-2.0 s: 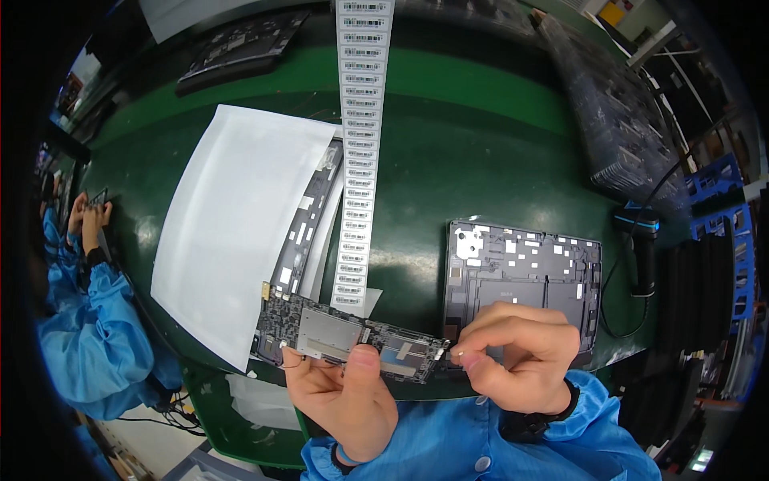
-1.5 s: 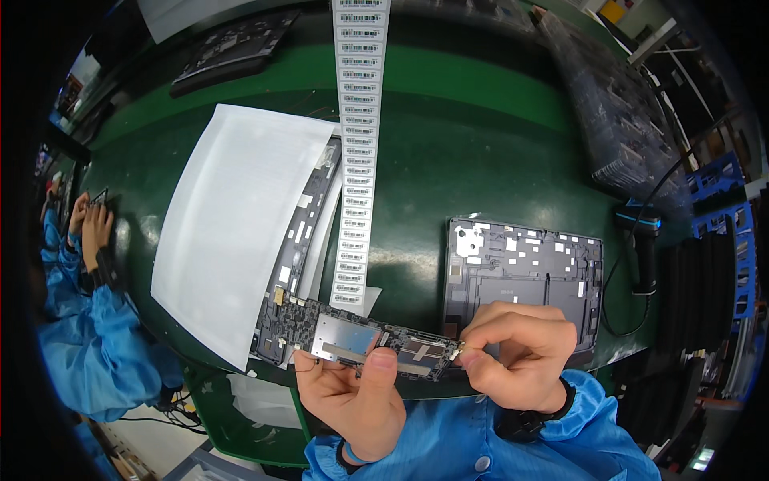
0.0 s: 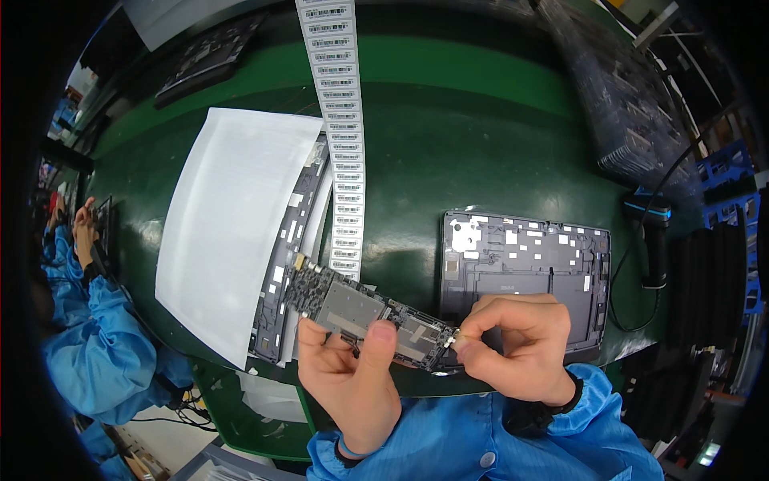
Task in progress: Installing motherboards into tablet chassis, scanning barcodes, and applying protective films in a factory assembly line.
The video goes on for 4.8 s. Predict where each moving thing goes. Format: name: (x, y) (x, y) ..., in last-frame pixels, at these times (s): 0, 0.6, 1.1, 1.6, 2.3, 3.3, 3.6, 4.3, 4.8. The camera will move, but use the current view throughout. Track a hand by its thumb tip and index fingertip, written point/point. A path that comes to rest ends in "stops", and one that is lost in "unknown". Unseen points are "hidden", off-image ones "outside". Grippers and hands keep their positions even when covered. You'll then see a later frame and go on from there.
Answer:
tablet motherboard: (370, 316) (374, 315) (548, 254) outside stops
gray tablet chassis: (525, 283) (525, 283) (525, 283) (505, 253) (460, 36) (349, 24) stops
long barcode label strip: (345, 138) (345, 138) (345, 138) (362, 71) (377, 61) (363, 101) (396, 95) outside outside
left hand: (375, 330)/(344, 301) (383, 326)/(351, 290) (521, 285)/(525, 240) (368, 304)/(342, 294) (315, 314)/(311, 286) (360, 310)/(364, 287) (364, 306)/(362, 291) (279, 345)/(247, 329) (242, 355)/(230, 327)
right hand: (458, 347)/(463, 342) (458, 351)/(460, 342) (557, 322)/(577, 285) (545, 339)/(564, 301) (489, 80)/(495, 67) (395, 302)/(395, 292) (388, 313)/(384, 294) (729, 254)/(746, 251) (731, 277)/(749, 258)

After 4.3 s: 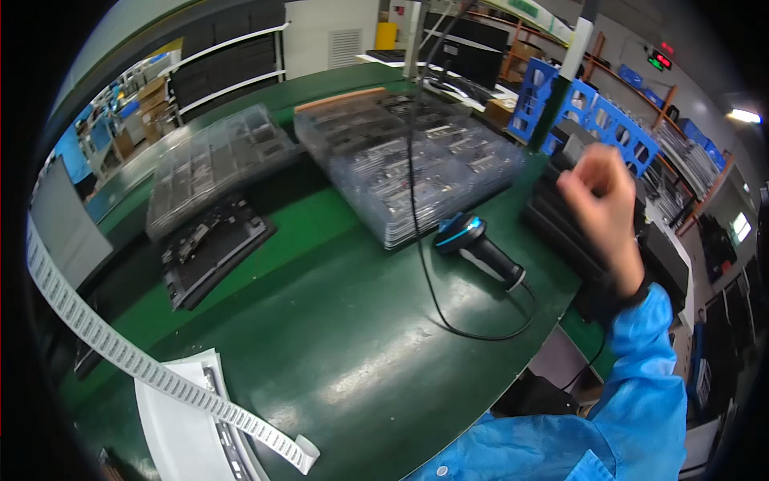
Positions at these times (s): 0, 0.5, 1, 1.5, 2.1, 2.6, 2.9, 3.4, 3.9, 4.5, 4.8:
small barcode label: hidden hidden hidden hidden (335, 373) (313, 397) (308, 394) hidden hidden (395, 414) (382, 413)
black foam pad: hidden (598, 163) (593, 154) (392, 433) (386, 415) stops
white protective sheet: (180, 427) (180, 427) (180, 427) outside outside hidden hidden hidden hidden hidden hidden
gray tablet chassis: (227, 444) (227, 444) (227, 444) (227, 444) (227, 444) (219, 468) (185, 467) (262, 439) (343, 396) (345, 421) (343, 417)
left hand: outside outside outside outside outside outside outside (227, 460)/(215, 438) (300, 458)/(288, 445) (304, 468)/(290, 448) (303, 465)/(289, 445)
right hand: (566, 187)/(583, 161) (604, 177)/(611, 139) (597, 170)/(602, 126) (466, 456)/(373, 434) (385, 418)/(346, 373) (322, 382)/(323, 393) (318, 379)/(319, 392) (379, 415)/(368, 408) (364, 416)/(373, 414) (394, 407)/(409, 411) (384, 410)/(407, 408)

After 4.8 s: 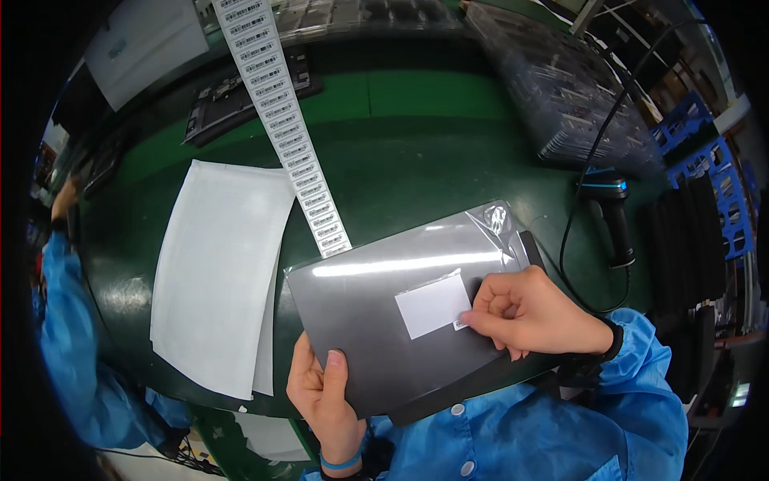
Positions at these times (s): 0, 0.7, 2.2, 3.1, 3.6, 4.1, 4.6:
long barcode label strip: (286, 126) (286, 126) (286, 126) (286, 126) (286, 126) (286, 126) (273, 145)
gray tablet chassis: (406, 310) (411, 305) (472, 288) stops
black and blue barcode scanner: (607, 206) (610, 204) (587, 186) (648, 210) (643, 257) (608, 230) (611, 229)
tablet motherboard: hidden hidden hidden (652, 96) (694, 143) outside (276, 370)
left hand: (333, 350)/(326, 319) (323, 348)/(319, 318) (618, 247)/(613, 214) (661, 94)/(652, 89) (693, 142)/(692, 133) unknown
right hand: (469, 320)/(490, 329) (602, 217)/(603, 215) (588, 204)/(584, 206) (640, 205)/(643, 198) (616, 272)/(629, 250) (603, 237)/(610, 241) (353, 322)/(365, 302)

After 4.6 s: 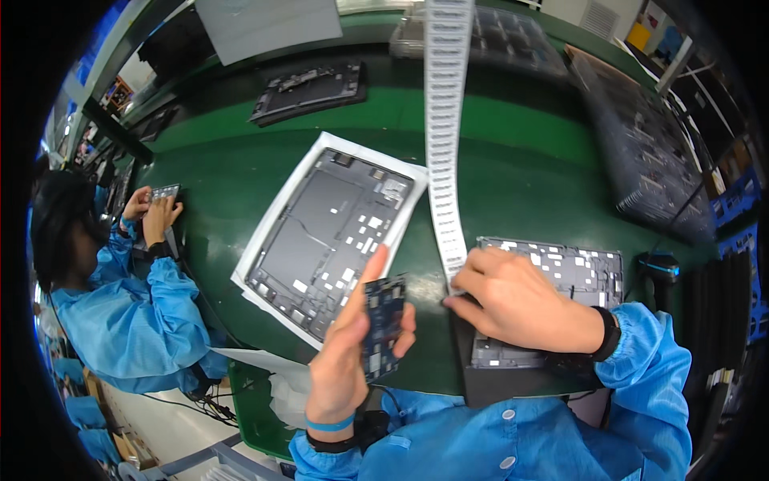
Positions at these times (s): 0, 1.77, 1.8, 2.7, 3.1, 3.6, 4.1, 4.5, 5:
long barcode label strip: (442, 144) (449, 163) (449, 163) (449, 163) (449, 163) (434, 150) (360, 151) stops
black foam pad: (517, 382) (517, 382) (517, 382) (517, 382) (517, 382) (517, 382) (505, 371) (500, 368) (476, 166)
gray tablet chassis: (549, 301) (549, 301) (549, 301) (549, 301) (549, 301) (543, 303) (545, 299) (540, 297) (513, 127)
tablet motherboard: (383, 327) (448, 313) (448, 313) (445, 307) (447, 301) (517, 267) (517, 267) (517, 267) (491, 118)
left hand: (358, 307)/(372, 252) (435, 289)/(438, 275) (436, 289)/(439, 274) (437, 280)/(439, 266) (447, 277)/(449, 265) (452, 262)/(451, 229) (358, 325)/(355, 286) (326, 336)/(312, 301) (332, 343)/(325, 324)
right hand: (457, 303)/(471, 289) (530, 323)/(530, 319) (529, 323)/(531, 319) (525, 322)/(524, 314) (528, 323)/(525, 313) (543, 390)/(551, 353) (540, 385)/(549, 351) (537, 384)/(547, 351) (510, 171)/(510, 156)

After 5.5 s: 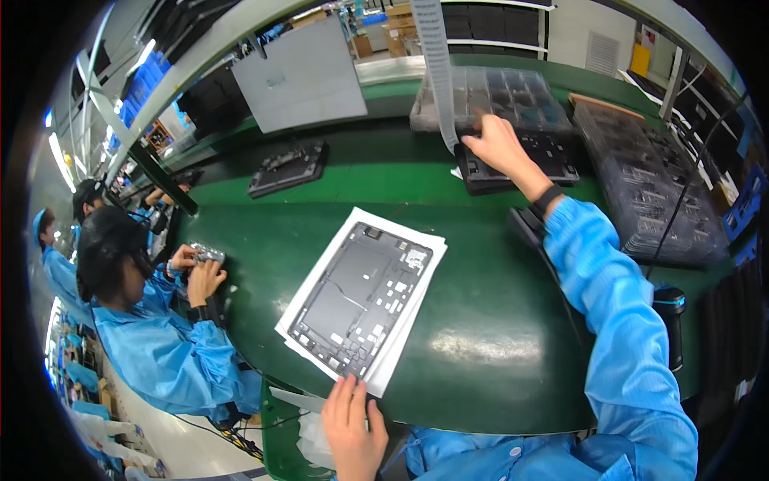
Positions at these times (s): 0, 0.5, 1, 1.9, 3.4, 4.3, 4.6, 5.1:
long barcode label strip: (439, 72) (425, 98) (432, 234) outside stops
tablet motherboard: (478, 183) (446, 178) (405, 172) stops
gray tablet chassis: (361, 298) (361, 298) (361, 298) (381, 292) (272, 246) (212, 238) (423, 365) (512, 388)
small barcode label: hidden hidden hidden (537, 368) hidden hidden hidden (545, 409)
black foam pad: hidden hidden hidden hidden (628, 406) (603, 370) stops
left hand: (375, 405)/(360, 385) (384, 399)/(375, 382) (462, 373)/(453, 348) (378, 380)/(362, 347) (262, 298)/(258, 286) (203, 314)/(220, 287) (331, 396)/(325, 375) (461, 389)/(462, 379)
right hand: (466, 139)/(478, 126) (396, 117)/(394, 123) (429, 225)/(459, 227) (547, 370)/(544, 366) (631, 468)/(649, 379) (404, 381)/(372, 344) (572, 430)/(571, 426) (551, 410)/(548, 419)

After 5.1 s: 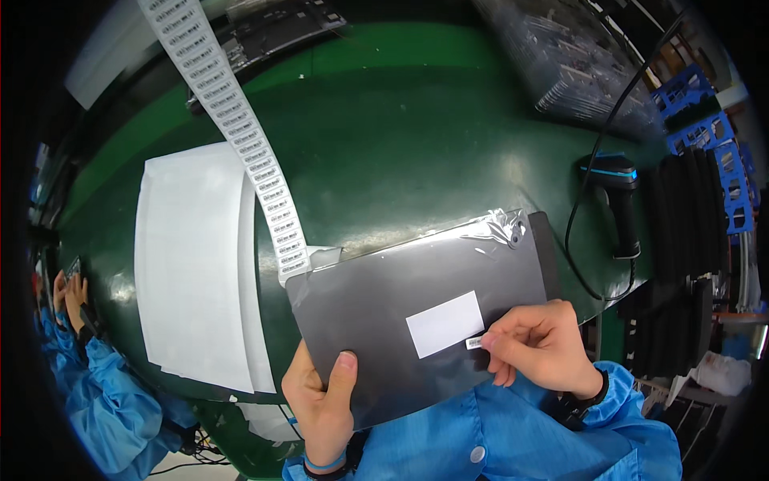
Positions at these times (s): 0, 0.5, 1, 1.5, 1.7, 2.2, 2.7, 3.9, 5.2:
black and blue barcode scanner: (614, 192) (614, 192) (607, 180) (587, 299) (595, 288) (613, 286) (646, 147) (649, 129) (607, 148)
gray tablet chassis: (421, 319) (417, 323) (422, 328) (451, 231) (438, 234) (400, 244) (556, 293) hidden (486, 255)
small barcode label: (477, 342) (470, 347) (464, 353) hidden hidden hidden hidden hidden hidden
tablet motherboard: hidden hidden hidden hidden hidden hidden hidden (582, 24) (279, 32)
left hand: (347, 350)/(345, 328) (343, 356)/(339, 332) (333, 360)/(323, 325) (344, 336)/(334, 302) (328, 350)/(321, 312) (391, 350)/(381, 312) (524, 366)/(594, 304) (581, 30)/(571, 19) (258, 21)/(212, 33)
right hand: (485, 343)/(484, 353) (493, 337)/(514, 345) (600, 219)/(596, 213) (567, 334)/(573, 318) (571, 326)/(580, 314) (594, 307)/(585, 287) (623, 163)/(611, 159) (622, 146)/(618, 146) (612, 162)/(618, 156)

